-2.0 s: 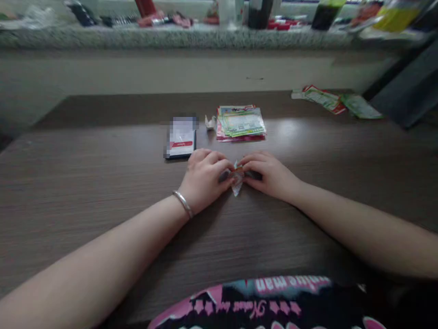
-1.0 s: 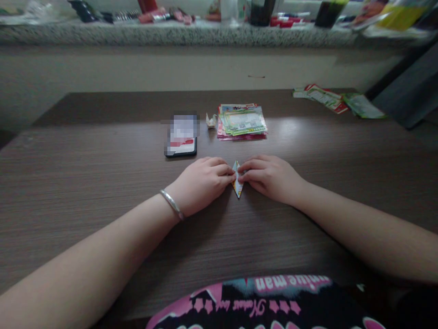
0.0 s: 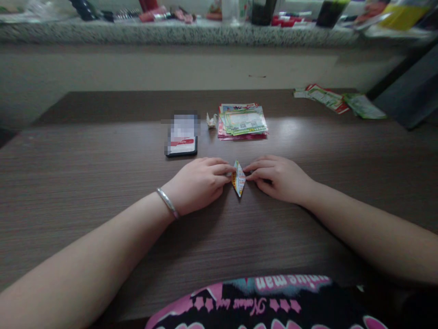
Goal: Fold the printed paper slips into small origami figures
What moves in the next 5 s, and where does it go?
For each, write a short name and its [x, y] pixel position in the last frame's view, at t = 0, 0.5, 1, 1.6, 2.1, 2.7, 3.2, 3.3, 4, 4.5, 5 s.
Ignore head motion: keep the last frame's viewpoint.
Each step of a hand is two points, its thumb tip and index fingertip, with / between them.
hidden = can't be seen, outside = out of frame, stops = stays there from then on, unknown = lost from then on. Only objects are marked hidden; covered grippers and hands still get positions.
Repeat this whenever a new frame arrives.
left hand: [224, 183]/[233, 181] [230, 188]/[233, 183] [233, 188]/[237, 185] [233, 189]/[239, 182] [236, 190]/[242, 181] [235, 189]/[239, 183] [235, 189]/[240, 183] [235, 189]/[240, 184] [233, 188]/[240, 183] stops
right hand: [256, 180]/[246, 182] [247, 183]/[248, 180] [248, 188]/[244, 186] [250, 183]/[249, 182] [248, 182]/[244, 180] [246, 181]/[246, 181] [246, 181]/[247, 180] [246, 181]/[247, 181] [246, 179]/[246, 179] [245, 177]/[245, 178] [246, 174]/[247, 176]

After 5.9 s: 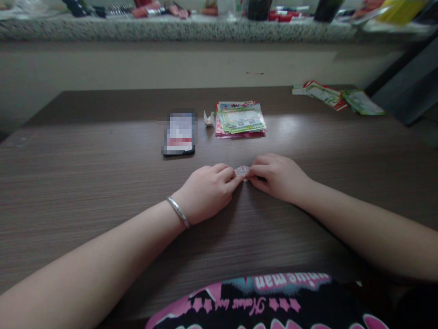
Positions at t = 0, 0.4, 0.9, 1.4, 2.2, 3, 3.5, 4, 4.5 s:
left hand: [234, 189]/[243, 180] [232, 187]/[242, 177] [233, 188]/[243, 178] [235, 191]/[243, 181] [237, 191]/[244, 180] [238, 191]/[248, 179] [241, 189]/[246, 183] [238, 191]/[252, 177] [242, 188]/[248, 179]

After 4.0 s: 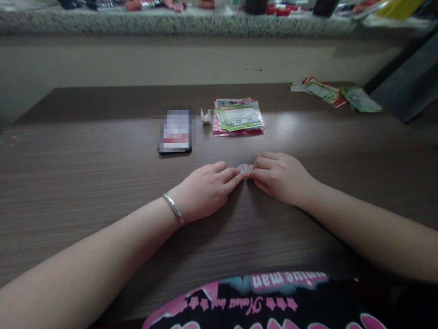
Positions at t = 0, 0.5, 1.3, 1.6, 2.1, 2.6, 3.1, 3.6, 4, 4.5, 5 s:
partly folded printed paper slip: [245, 171] [244, 172] [241, 173] [239, 174] [237, 180] [235, 179] stops
left hand: [231, 191]/[246, 176] [235, 187]/[242, 178] [224, 187]/[234, 181] [227, 191]/[240, 178] [228, 187]/[235, 180] [233, 186]/[236, 184] [229, 183]/[227, 182] [230, 182]/[222, 186] [231, 183]/[223, 186] [230, 184]/[225, 185] [230, 188]/[229, 186]
right hand: [252, 177]/[248, 177] [252, 177]/[250, 178] [256, 178]/[252, 179] [254, 180]/[247, 180] [251, 188]/[246, 188] [243, 185]/[239, 181] [239, 185]/[240, 183] [237, 184]/[239, 183] [236, 183]/[239, 183] stops

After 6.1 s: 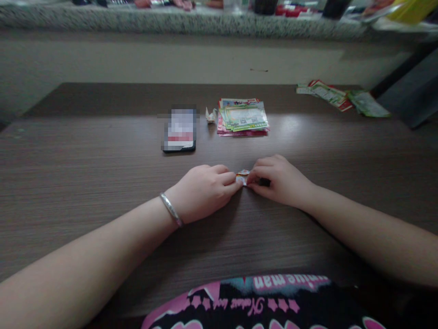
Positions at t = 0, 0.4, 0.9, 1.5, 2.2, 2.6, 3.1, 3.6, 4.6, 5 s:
right hand: [251, 186]/[249, 185] [249, 184]/[248, 184] [249, 183]/[249, 185] [250, 179]/[252, 182] [253, 181]/[253, 181] [251, 181]/[254, 183] [249, 178]/[255, 183] [250, 179]/[254, 181] [255, 182]/[251, 181] [260, 181]/[258, 183]

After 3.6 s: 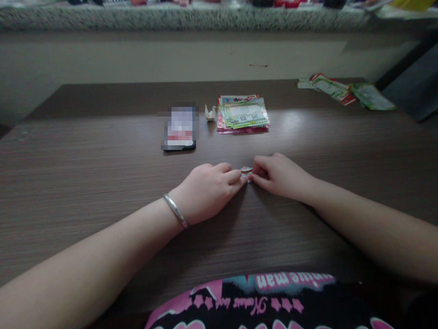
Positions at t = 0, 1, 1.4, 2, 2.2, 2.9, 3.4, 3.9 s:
left hand: [237, 188]/[245, 181] [235, 187]/[244, 180] [231, 189]/[244, 181] [231, 189]/[238, 186] [234, 184]/[240, 179] [234, 179]/[233, 177] [236, 178]/[238, 175] [237, 186]/[239, 183]
right hand: [251, 177]/[256, 178] [257, 179]/[253, 179] [262, 178]/[260, 180] [263, 164]/[257, 164] [252, 177]/[247, 167] [249, 184]/[247, 170] [252, 178]/[250, 178] [250, 184]/[249, 183]

